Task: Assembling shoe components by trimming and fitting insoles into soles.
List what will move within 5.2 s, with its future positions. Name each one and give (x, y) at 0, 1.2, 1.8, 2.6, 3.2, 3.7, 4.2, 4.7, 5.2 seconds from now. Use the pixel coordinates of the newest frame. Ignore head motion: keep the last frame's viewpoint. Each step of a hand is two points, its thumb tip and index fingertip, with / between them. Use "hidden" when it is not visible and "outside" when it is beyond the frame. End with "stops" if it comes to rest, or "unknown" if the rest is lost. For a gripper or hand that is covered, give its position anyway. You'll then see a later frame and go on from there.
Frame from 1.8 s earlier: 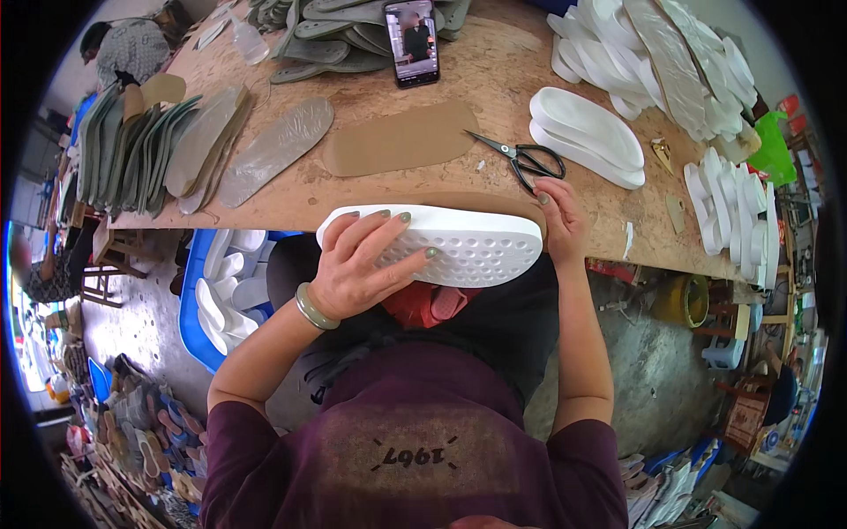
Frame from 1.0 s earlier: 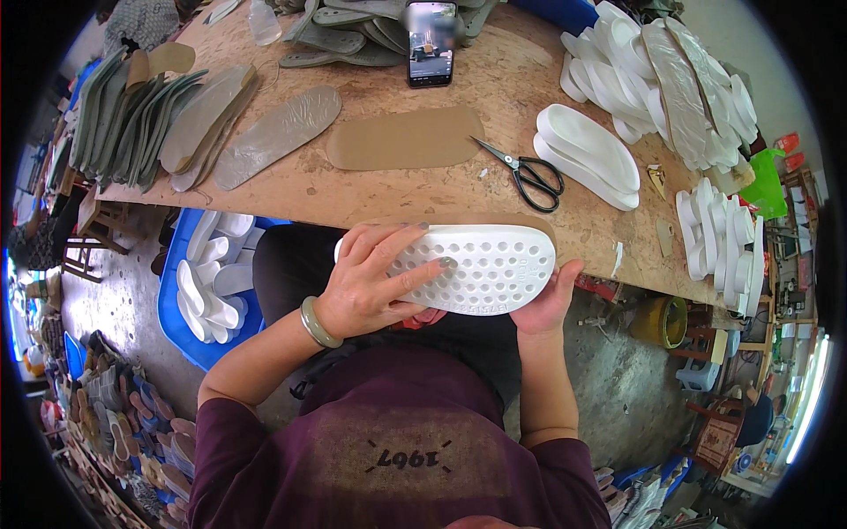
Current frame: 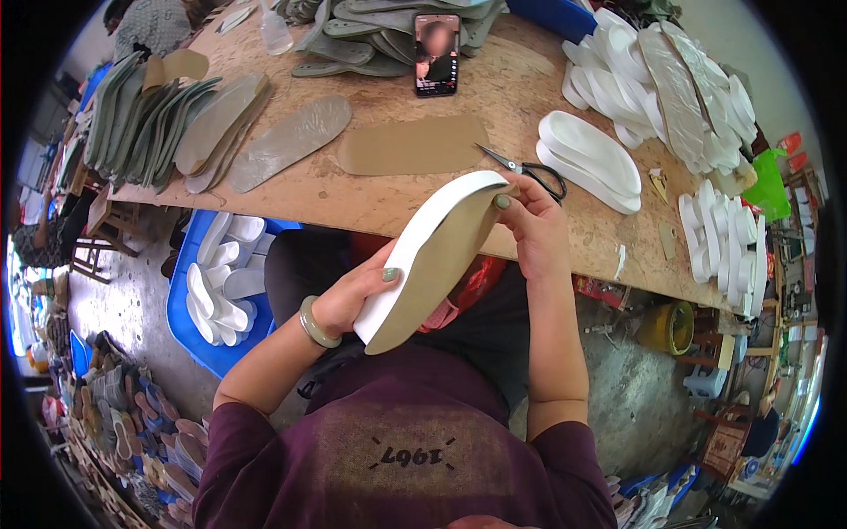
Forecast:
white dimpled shoe sole: (413, 245) (482, 201) (439, 286) (420, 193) (445, 254) (411, 306) (417, 280) (477, 296) (424, 296)
tan insole sheet: (439, 267) (489, 297) (433, 229) (400, 282) (391, 268) (384, 259) (395, 250) (413, 235) (412, 231)
left hand: (400, 275)/(424, 240) (442, 305)/(436, 201) (406, 333)/(421, 299) (405, 242)/(416, 167) (418, 322)/(436, 248) (387, 354)/(384, 319) (402, 331)/(418, 275) (441, 360)/(486, 306) (390, 346)/(399, 312)
right hand: (498, 200)/(498, 177) (469, 288)/(468, 230) (509, 242)/(481, 215) (407, 342)/(373, 338) (487, 271)/(448, 241) (484, 247)/(466, 219) (420, 333)/(393, 333) (429, 277)/(387, 278) (485, 247)/(456, 247)

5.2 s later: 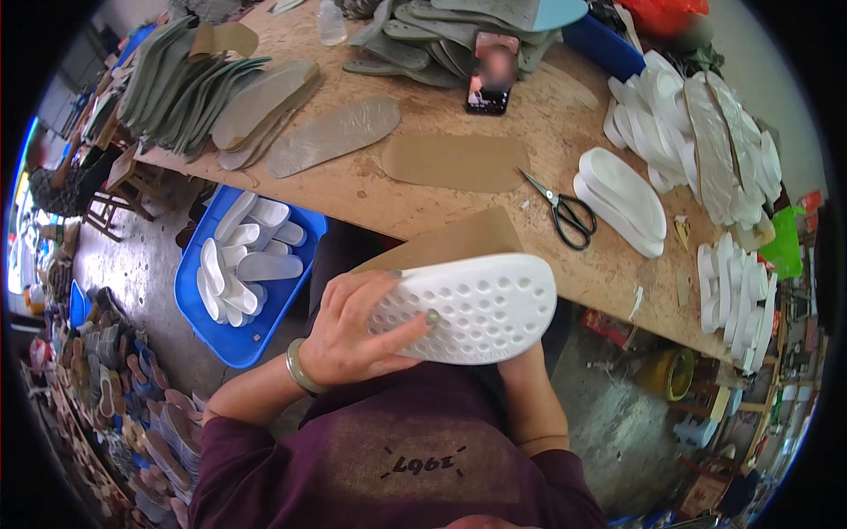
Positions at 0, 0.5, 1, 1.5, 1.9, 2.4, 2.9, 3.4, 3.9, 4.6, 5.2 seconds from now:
white dimpled shoe sole: (453, 311) (420, 287) (417, 285) (421, 286) (423, 281) (440, 275) (455, 288) (468, 304) (417, 226) (448, 211) hidden
tan insole sheet: (447, 245) (425, 237) (419, 236) (419, 238) (416, 240) (432, 233) (451, 247) (460, 265) (454, 230) (461, 236) (441, 203)
left hand: (409, 355)/(428, 324) (395, 334)/(395, 298) (395, 332)/(392, 295) (398, 333)/(396, 297) (402, 330)/(401, 292) (417, 323)/(421, 282) (431, 332)/(444, 298) (439, 331)/(459, 315) (404, 217)/(450, 218) (449, 193)/(475, 210) (443, 259)/(448, 211)
right hand: (514, 270)/(485, 266) (496, 268)/(477, 240) (498, 267)/(466, 244) (503, 269)/(471, 243) (508, 267)/(472, 245) (517, 276)/(487, 248) (555, 300)/(508, 255) (538, 291)/(500, 258) (554, 285)/(504, 233) (432, 306)/(451, 252) (445, 267)/(456, 218)

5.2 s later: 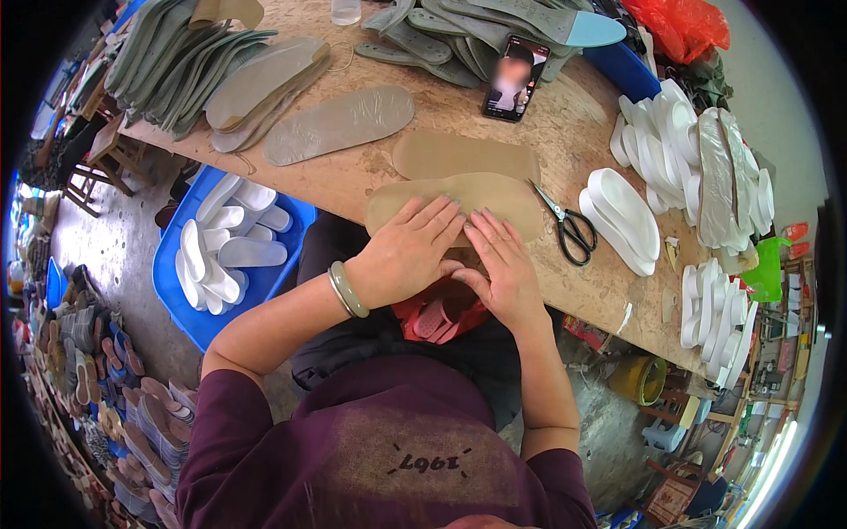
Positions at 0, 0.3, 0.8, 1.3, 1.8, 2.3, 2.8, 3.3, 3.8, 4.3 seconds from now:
left hand: (450, 266)/(460, 218) (449, 266)/(460, 216) (450, 267)/(463, 218) (451, 274)/(464, 221) (462, 283)/(476, 230) (473, 260)/(489, 227) (477, 261)/(485, 234) (469, 188)/(467, 159) (472, 190)/(466, 182) (470, 185)/(464, 175)
right hand: (452, 275)/(468, 226) (450, 269)/(462, 211) (458, 266)/(469, 211) (488, 257)/(516, 205) (476, 268)/(498, 219) (473, 265)/(491, 213) (489, 248)/(510, 201) (497, 190)/(500, 157) (493, 198)/(489, 186) (502, 183)/(497, 176)

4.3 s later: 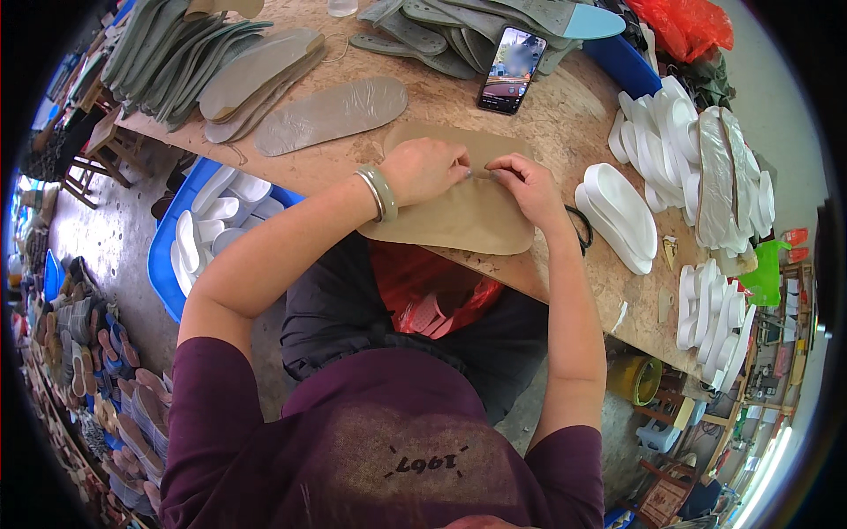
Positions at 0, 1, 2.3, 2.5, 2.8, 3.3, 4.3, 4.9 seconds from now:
left hand: (462, 178)/(457, 167) (466, 180)/(460, 177) (474, 178)/(464, 172) (476, 179)/(467, 171) (476, 191)/(469, 182) (471, 177)/(464, 174) (449, 185)/(440, 178) (445, 270)/(456, 226)
right hand: (496, 176)/(490, 169) (483, 186)/(483, 179) (493, 193)/(491, 173) (494, 193)/(491, 172) (496, 193)/(492, 172) (490, 193)/(484, 170) (475, 187)/(464, 162) (449, 283)/(449, 244)

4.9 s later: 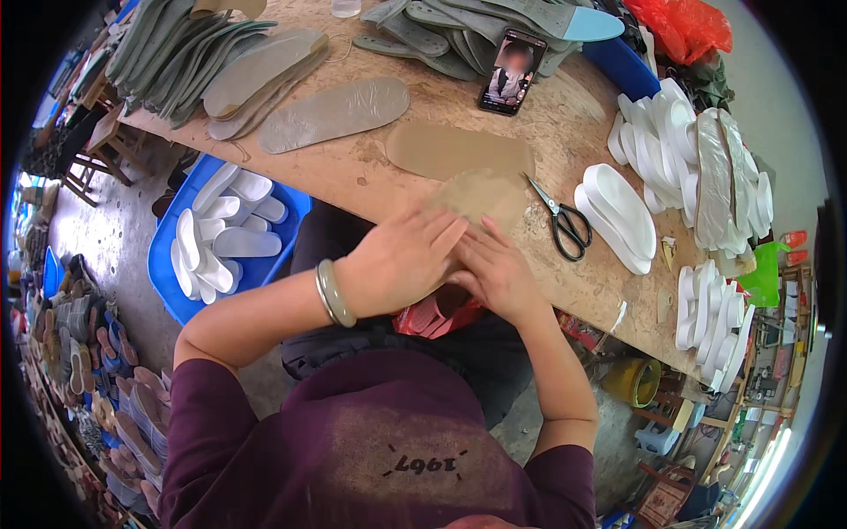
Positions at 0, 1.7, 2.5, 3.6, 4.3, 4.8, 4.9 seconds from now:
tan insole sheet: (463, 209) (429, 235) (429, 239) (424, 236) stops
left hand: (445, 262)/(456, 219) (419, 186)/(402, 189) (410, 222)/(397, 203) (402, 212)/(388, 208) (392, 206)/(379, 209) (400, 202)/(390, 208) (400, 207)/(392, 209)

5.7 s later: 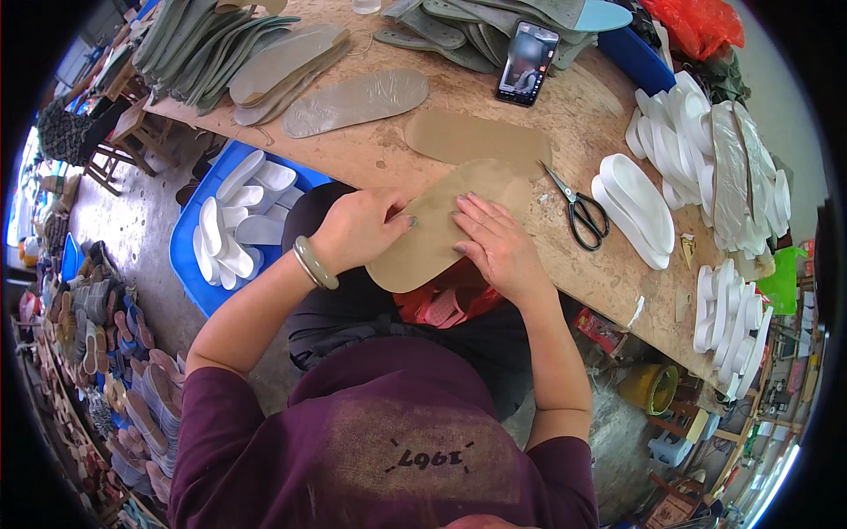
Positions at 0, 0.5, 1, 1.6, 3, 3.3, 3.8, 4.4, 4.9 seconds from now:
white dimpled shoe sole: hidden hidden (441, 206) (486, 258) (425, 202) (426, 203) (425, 204) hidden hidden
tan insole sheet: (442, 225) (449, 225) (465, 235) (513, 233) (499, 229) stops
left hand: (406, 227)/(394, 220) (408, 225)/(399, 220) (437, 260)/(428, 211) (474, 251)/(497, 234) (464, 255)/(487, 231) stops

